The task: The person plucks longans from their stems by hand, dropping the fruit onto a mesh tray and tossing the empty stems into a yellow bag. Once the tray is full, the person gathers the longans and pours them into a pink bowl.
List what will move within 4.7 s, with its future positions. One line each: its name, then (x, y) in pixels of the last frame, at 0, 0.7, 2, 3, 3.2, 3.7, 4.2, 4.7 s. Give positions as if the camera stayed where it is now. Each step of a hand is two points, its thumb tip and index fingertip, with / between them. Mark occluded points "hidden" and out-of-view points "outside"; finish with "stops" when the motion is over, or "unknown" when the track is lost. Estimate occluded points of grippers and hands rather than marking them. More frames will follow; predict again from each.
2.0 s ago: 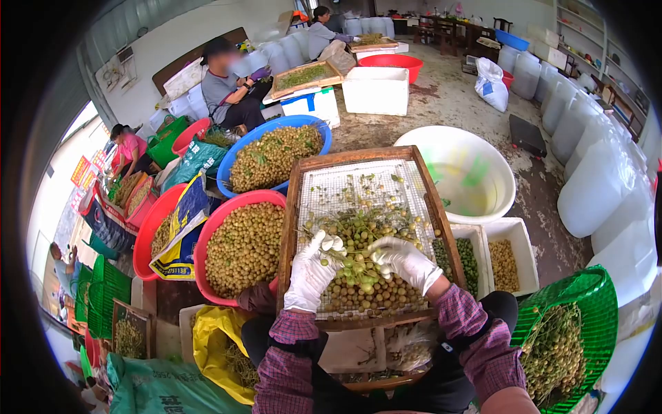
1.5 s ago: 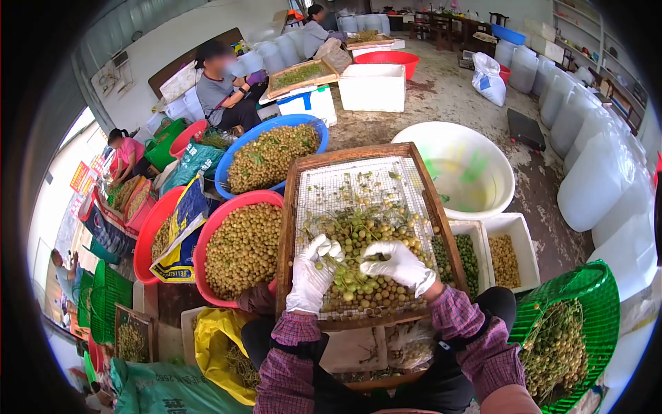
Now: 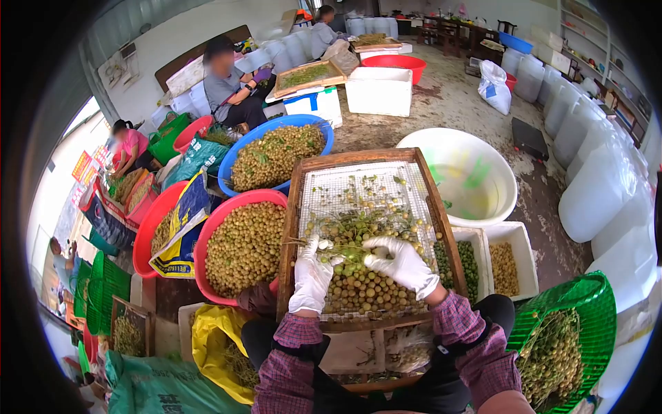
bunch of longan stems: (339, 252) (345, 258) (336, 254) (331, 250) (330, 248) (326, 243) (333, 249) (332, 250)
handful of green longans: hidden (375, 268) (386, 256) hidden hidden hidden hidden hidden
left hand: (313, 236)/(318, 237) (319, 237)/(320, 244) (339, 243)/(346, 251) (322, 234)/(340, 234) (321, 235)/(335, 232) (338, 240)/(349, 240) (347, 244)/(353, 238) (339, 245)/(342, 242)
right hand: (367, 262)/(369, 248) (381, 237)/(358, 257) (393, 228)/(375, 247) (385, 265)/(390, 248) (350, 272)/(360, 248) (364, 252)/(364, 243) (375, 248)/(371, 242) (382, 241)/(376, 236)

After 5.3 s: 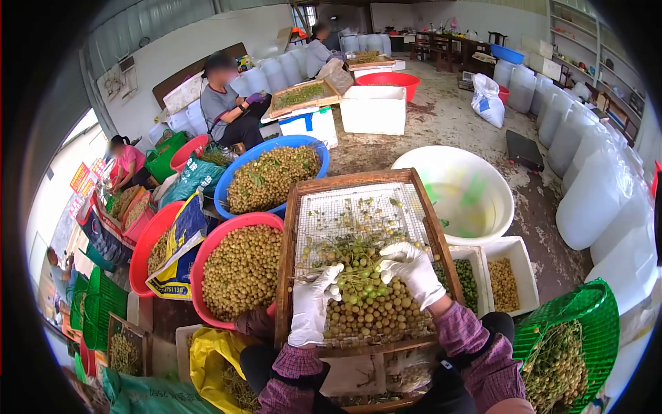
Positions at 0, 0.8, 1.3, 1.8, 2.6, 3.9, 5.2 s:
bunch of longan stems: (329, 273) (329, 274) (331, 274) (334, 279) (324, 274) (321, 275) (304, 270)
handful of green longans: hidden hidden hidden hidden hidden (374, 291) (394, 282)
left hand: (333, 271)/(338, 271) (330, 269)/(336, 268) (323, 268)/(329, 265) (336, 273)/(341, 271) (316, 270)/(318, 263) (325, 269)/(328, 272) (305, 262)/(305, 257)
right hand: (386, 265)/(383, 252) (381, 264)/(373, 264) (370, 277)/(370, 269) (363, 282)/(369, 273) (364, 286)/(354, 288) (373, 271)/(363, 285) (386, 273)/(375, 265)

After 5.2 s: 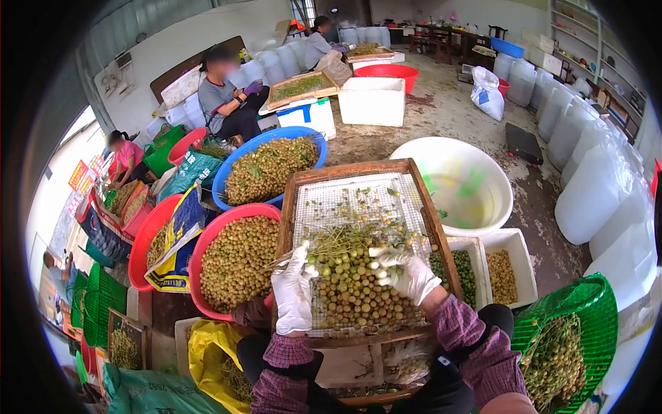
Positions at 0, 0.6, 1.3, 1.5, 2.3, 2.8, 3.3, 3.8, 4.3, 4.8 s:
bunch of longan stems: (300, 259) (314, 266) (306, 261) (304, 260) (321, 274) (325, 274) (320, 270) (323, 266) (318, 262) hidden
handful of green longans: (391, 271) (382, 291) (382, 285) (385, 282) (365, 287) (370, 290) (394, 266) (372, 277) (378, 280) (378, 273)
left hand: (301, 251)/(301, 246) (322, 258)/(324, 253) (308, 255)/(309, 249) (305, 255)/(307, 248) (342, 266)/(338, 259) (344, 268)/(337, 261) (339, 264)/(335, 261) (338, 266)/(339, 257) (339, 266)/(338, 257) (174, 282)/(185, 270)
right hand: (383, 262)/(371, 254) (361, 280)/(357, 284) (370, 268)/(361, 274) (371, 271)/(363, 276) (362, 266)/(353, 274) (360, 271)/(353, 275) (385, 250)/(375, 247) (384, 249)/(356, 258) (378, 258)/(360, 266) (382, 251)/(360, 257)

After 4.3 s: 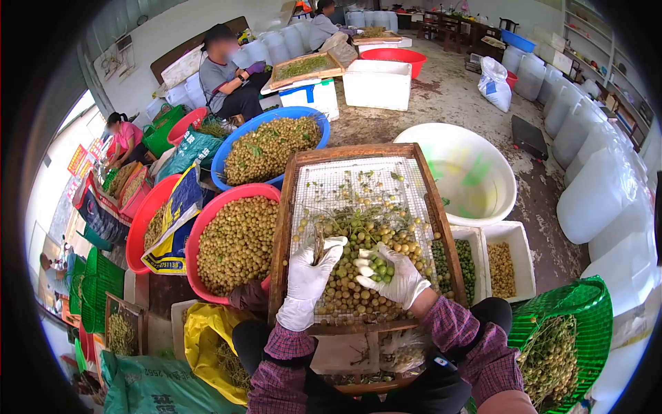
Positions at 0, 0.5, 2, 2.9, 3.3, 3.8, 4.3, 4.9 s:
leafy bunch of longan stems: (362, 226) (362, 226) (362, 226) (370, 226) (359, 217) (361, 218) (343, 227) (337, 241)
handful of green longans: (380, 267) (380, 260) (388, 286) hidden hidden hidden hidden hidden
left hand: (340, 252)/(340, 243) (167, 268)/(179, 255) (368, 256)/(368, 258) (342, 221)/(354, 212) (333, 229)/(340, 206) (361, 219)/(363, 207) (342, 213)/(344, 202) (333, 220)/(337, 210)
right hand: (380, 245)/(361, 251) (385, 238)/(362, 243) (388, 257)/(377, 267) (410, 242)/(407, 224) (389, 219)/(386, 205) (366, 204)/(361, 197) (350, 225)/(352, 214) (349, 241)/(350, 235)

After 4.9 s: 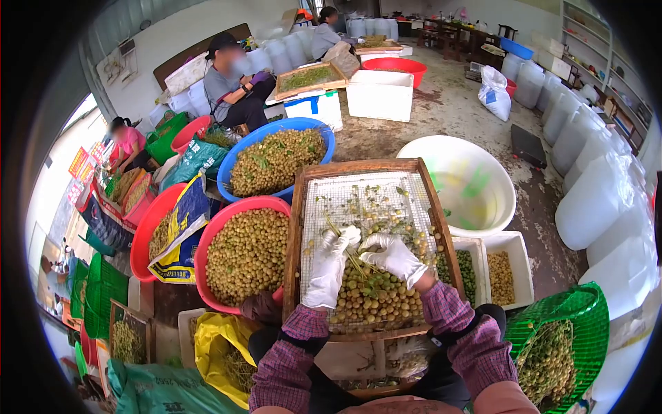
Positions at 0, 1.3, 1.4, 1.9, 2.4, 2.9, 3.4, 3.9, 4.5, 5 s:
leafy bunch of longan stems: (350, 257) (331, 265) (327, 263) (336, 261) (332, 265) (330, 269) (341, 264) (341, 267) (347, 275) (336, 264)
left hand: (348, 238)/(350, 228) (316, 238)/(318, 234) (308, 236)/(309, 230) (308, 240)/(308, 235) (302, 240)/(303, 241) (301, 237)/(302, 235) (340, 240)/(347, 233) (341, 238)/(350, 232) (346, 246)/(352, 244) (318, 228)/(335, 224)
right hand: (362, 257)/(362, 251) (363, 287)/(364, 284) (376, 280)/(371, 280) (370, 265)/(355, 285) (366, 284)/(358, 292) (377, 297)/(371, 310) (383, 272)/(389, 271) (394, 241)/(376, 256) (429, 236)/(426, 243) (412, 245)/(415, 238)

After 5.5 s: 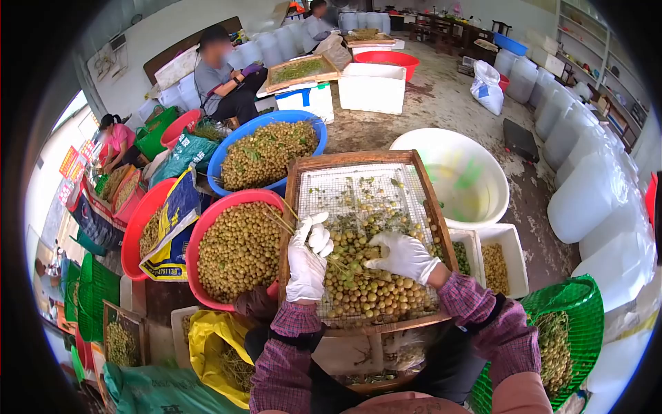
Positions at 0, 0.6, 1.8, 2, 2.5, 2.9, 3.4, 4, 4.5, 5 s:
left hand: (306, 219)/(322, 217) (295, 218)/(311, 215) (304, 219)/(323, 218) (307, 221)/(324, 220) (291, 221)/(306, 218) (283, 221)/(296, 217) (289, 221)/(302, 216) (291, 221)/(304, 218) (285, 222)/(295, 215) (284, 222)/(298, 216)
right hand: (366, 262)/(375, 251) (375, 252)/(375, 234) (375, 268)/(371, 268) (355, 271)/(360, 273) (386, 248)/(381, 253) (355, 261)/(346, 257) (372, 252)/(355, 243) (358, 261)/(350, 263) (352, 278)/(343, 273) (373, 271)/(365, 276)

